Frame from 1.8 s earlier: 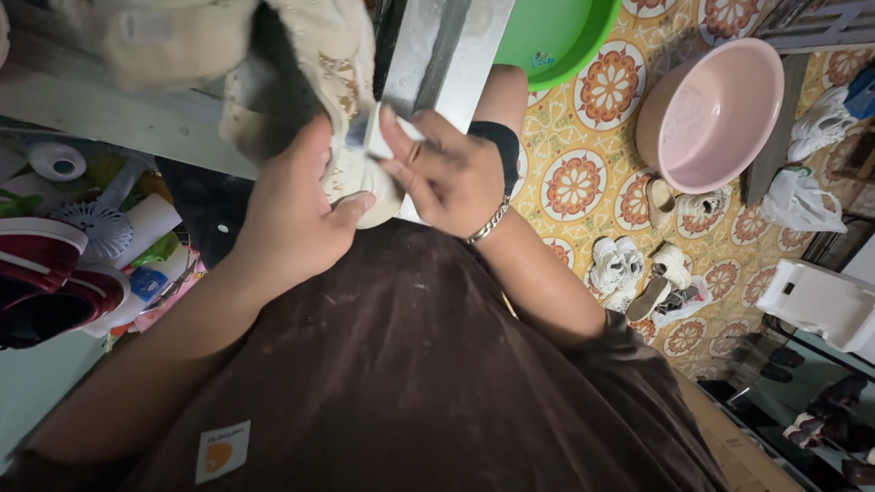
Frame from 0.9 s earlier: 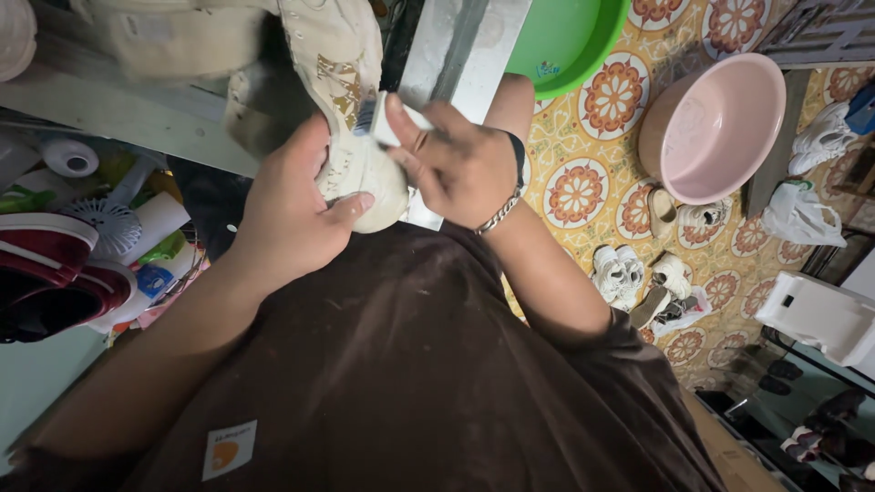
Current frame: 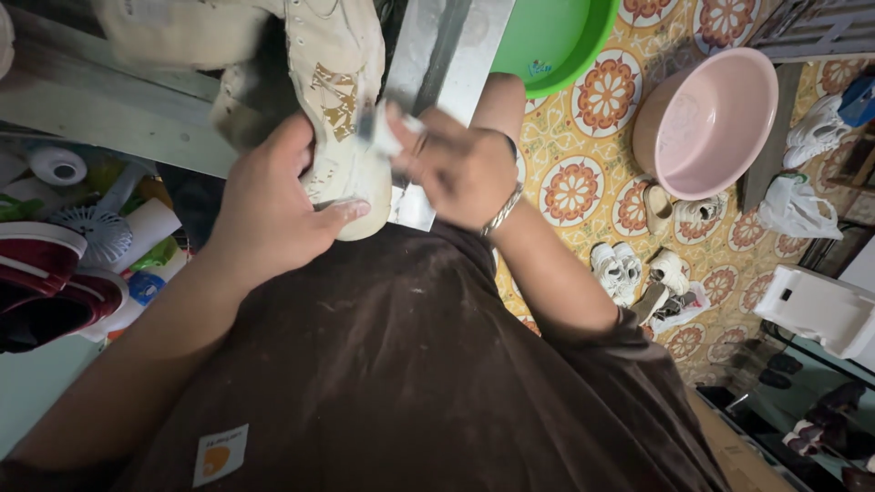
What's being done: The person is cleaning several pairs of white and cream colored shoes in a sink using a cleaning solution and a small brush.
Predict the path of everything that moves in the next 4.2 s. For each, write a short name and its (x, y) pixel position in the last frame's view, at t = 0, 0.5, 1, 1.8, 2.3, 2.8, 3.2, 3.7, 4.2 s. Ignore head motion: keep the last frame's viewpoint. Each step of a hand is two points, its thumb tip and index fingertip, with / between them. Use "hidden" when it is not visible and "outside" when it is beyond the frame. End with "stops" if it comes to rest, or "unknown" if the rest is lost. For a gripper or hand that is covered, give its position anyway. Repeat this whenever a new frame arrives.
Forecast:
cream sneaker with brown logo: (331, 98) (331, 106) (320, 101) (342, 112) (348, 104) (292, 113) (207, 114) (167, 114) (235, 96)
small white brush with blue bristles: (386, 130) (396, 90) (365, 130) (406, 71) (373, 136) (436, 10) (394, 51) (356, 52) (287, 55)
left hand: (363, 205)/(345, 133) (338, 202)/(342, 123) (322, 199)/(330, 112) (341, 212)/(348, 127) (345, 222)/(347, 129) (300, 228)/(286, 148) (240, 187)/(198, 105) (195, 166)/(141, 97) (267, 139)/(283, 87)
right hand: (391, 176)/(376, 130) (392, 139)/(386, 95) (389, 148)/(380, 109) (401, 133)/(391, 79) (391, 151)/(385, 102) (431, 58)/(430, 14) (350, 81)/(337, 57) (337, 49)/(336, 32) (306, 103)/(288, 31)

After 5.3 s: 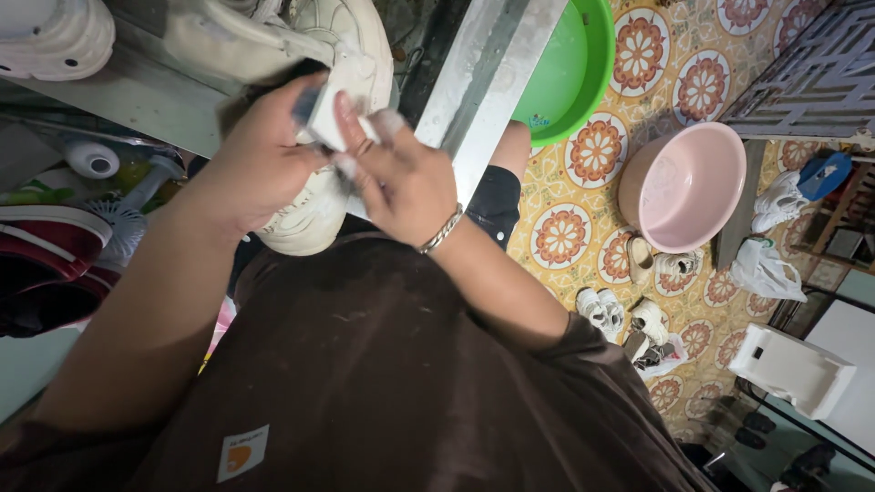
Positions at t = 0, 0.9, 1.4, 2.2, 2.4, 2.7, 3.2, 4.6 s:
cream sneaker with brown logo: (321, 75) (317, 126) (315, 130) (318, 109) (328, 114) (326, 112) (320, 100) (337, 94)
small white brush with blue bristles: (332, 116) (347, 104) (344, 97) (328, 123) (313, 159) (300, 174) (315, 134) (347, 166)
left hand: (340, 151)/(352, 83) (339, 178)/(358, 79) (327, 182)/(347, 75) (214, 49)/(288, 30) (214, 49)/(313, 35) (233, 44)/(279, 10) (215, 41)/outside (359, 202)/(345, 102)
right hand: (354, 149)/(352, 95) (362, 141)/(355, 110) (356, 152)/(345, 111) (348, 155)/(335, 109) (340, 178)/(315, 133) (330, 186)/(307, 144) (338, 174)/(315, 138) (373, 190)/(364, 156)

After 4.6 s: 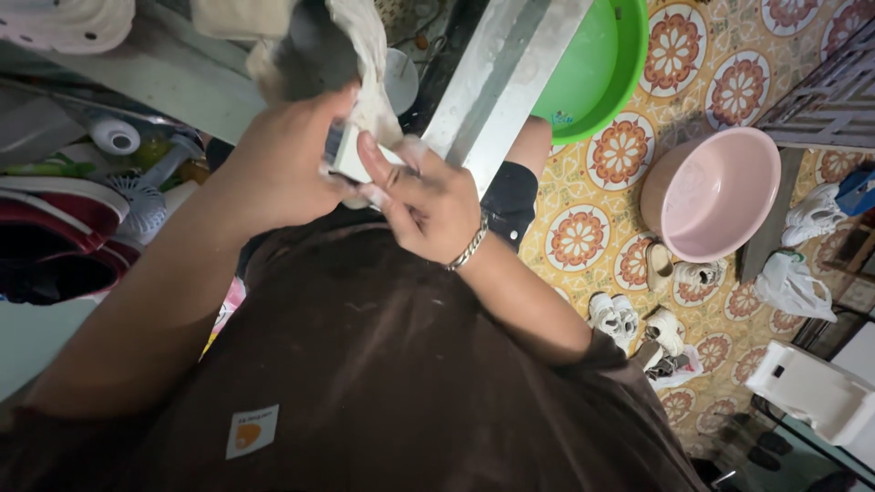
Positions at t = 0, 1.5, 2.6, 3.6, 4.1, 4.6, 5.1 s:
cream sneaker with brown logo: (353, 79) (340, 55) (340, 55) (302, 89) (294, 98) (369, 56) (382, 45)
small white brush with blue bristles: (358, 153) (379, 147) (378, 153) hidden hidden (477, 38) (431, 84)
left hand: (369, 191)/(360, 88) (385, 187)/(374, 115) (376, 188)/(364, 118) (337, 200)/(318, 156) (366, 169)/(332, 135) (448, 106)/(428, 101) (436, 115)/(425, 86)
right hand: (384, 179)/(376, 144) (407, 178)/(399, 153) (398, 185)/(388, 143) (404, 81)/(406, 73) (410, 54)/(403, 21) (485, 94)/(498, 26) (446, 135)/(456, 71)

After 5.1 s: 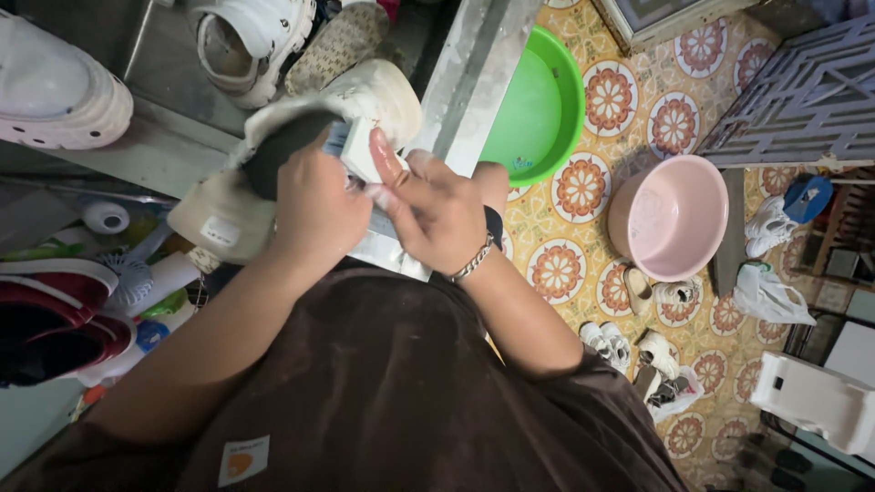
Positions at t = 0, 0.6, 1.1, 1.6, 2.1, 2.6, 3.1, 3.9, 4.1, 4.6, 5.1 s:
cream sneaker with brown logo: (321, 126) (324, 129) (337, 130) (346, 139) (356, 135) (352, 155) (339, 178) (331, 199) (339, 190) (337, 195) (352, 192)
small white brush with blue bristles: (364, 150) (360, 161) (402, 125) (401, 141) (355, 187) (397, 141) (392, 154) (352, 162) (389, 150) (367, 160) (406, 144)
left hand: (376, 174)/(363, 152) (371, 180)/(360, 153) (368, 187)/(370, 152) (363, 192)/(382, 123) (367, 191)/(384, 119) (361, 199)/(376, 110) (338, 192)/(363, 119) (310, 88)/(371, 117) (305, 87)/(372, 112) (320, 91)/(375, 122) (322, 90)/(387, 125)
right hand: (385, 189)/(382, 138) (391, 191)/(381, 152) (407, 181)/(403, 129) (411, 181)/(408, 132) (389, 205)/(378, 166) (408, 184)/(403, 147) (397, 183)/(396, 140) (364, 197)/(359, 161) (393, 182)/(393, 154) (381, 193)/(378, 156) (408, 179)/(410, 141)

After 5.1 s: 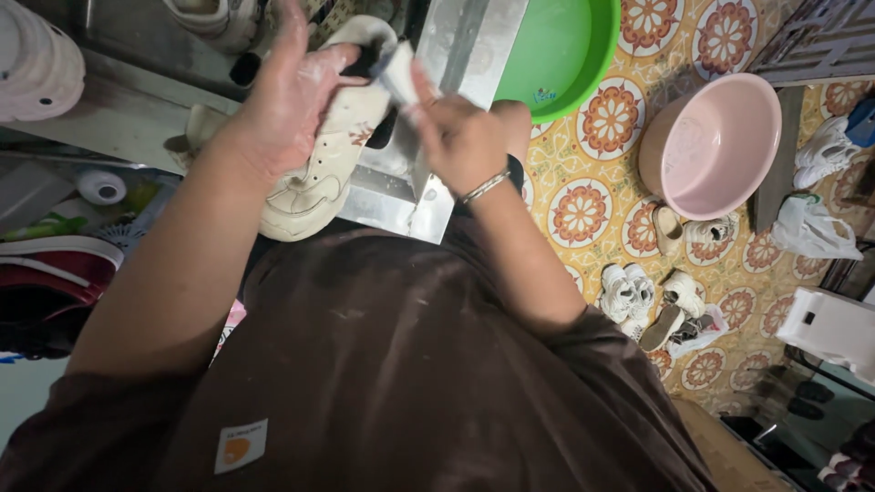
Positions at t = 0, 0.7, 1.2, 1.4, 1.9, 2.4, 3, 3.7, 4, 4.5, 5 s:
cream sneaker with brown logo: (339, 137) (348, 138) (316, 91) (260, 88) (173, 86) (235, 97) (344, 109) (364, 108) (364, 110) (375, 106) (393, 108)
small white brush with blue bristles: (401, 75) (406, 93) (469, 49) (398, 45) (377, 46) (358, 47) (358, 108) (358, 127) (346, 148) (395, 118) (396, 134)
left hand: (284, 2)/(378, 53) (315, 16)/(379, 58) (348, 142)/(308, 108) (261, 103)/(249, 98) (218, 174)/(181, 63) (273, 193)/(253, 102) (358, 183)/(357, 107) (369, 184)/(364, 119) (374, 188)/(369, 122) (383, 217)/(394, 119) (395, 215)/(413, 116)
right hand: (405, 119)/(405, 72) (406, 132)/(409, 89) (464, 85)/(478, 39) (413, 87)/(408, 31) (344, 77)/(348, 76) (378, 92)/(365, 48) (384, 150)/(373, 105) (388, 158)/(374, 122) (386, 168)/(372, 136) (414, 153)/(409, 127) (415, 168)/(404, 132)

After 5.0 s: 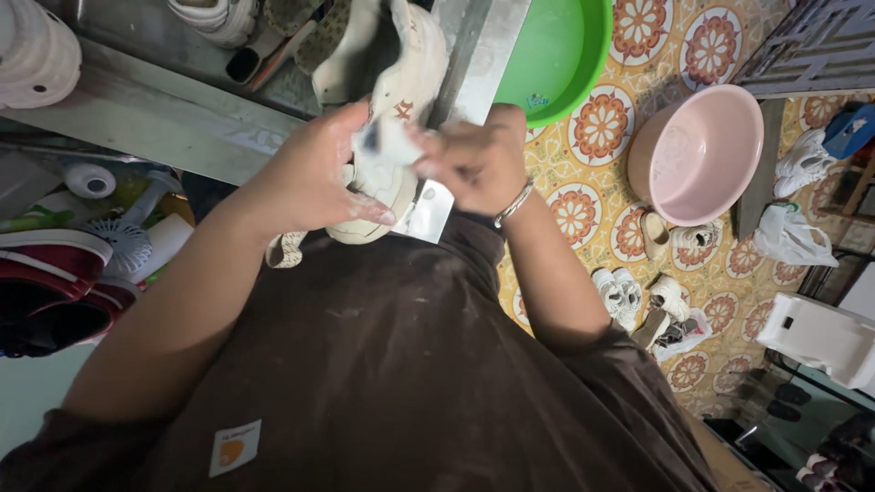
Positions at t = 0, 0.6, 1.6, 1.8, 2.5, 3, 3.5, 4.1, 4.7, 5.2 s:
cream sneaker with brown logo: (390, 115) (388, 116) (353, 81) (364, 92) (308, 145) (260, 137) (228, 140) (249, 139) (264, 143) (257, 146)
small white brush with blue bristles: (392, 141) (393, 112) (479, 92) (499, 85) (462, 105) (447, 15) (392, 25) (333, 36) (323, 76) (307, 111)
left hand: (391, 220)/(409, 123) (393, 213)/(403, 119) (374, 164)/(360, 84) (385, 171)/(348, 104) (362, 207)/(350, 140) (196, 140)/(262, 109) (146, 182)/(219, 133) (152, 175)/(208, 117) (155, 109)/(269, 74) (156, 115)/(279, 79)
right hand: (410, 174)/(400, 138) (404, 159)/(398, 124) (425, 151)/(441, 114) (448, 143)/(463, 101) (384, 173)/(405, 140) (442, 58)/(441, 28) (331, 94)/(329, 61) (377, 82)/(363, 53) (371, 137)/(325, 82) (354, 145)/(330, 93)

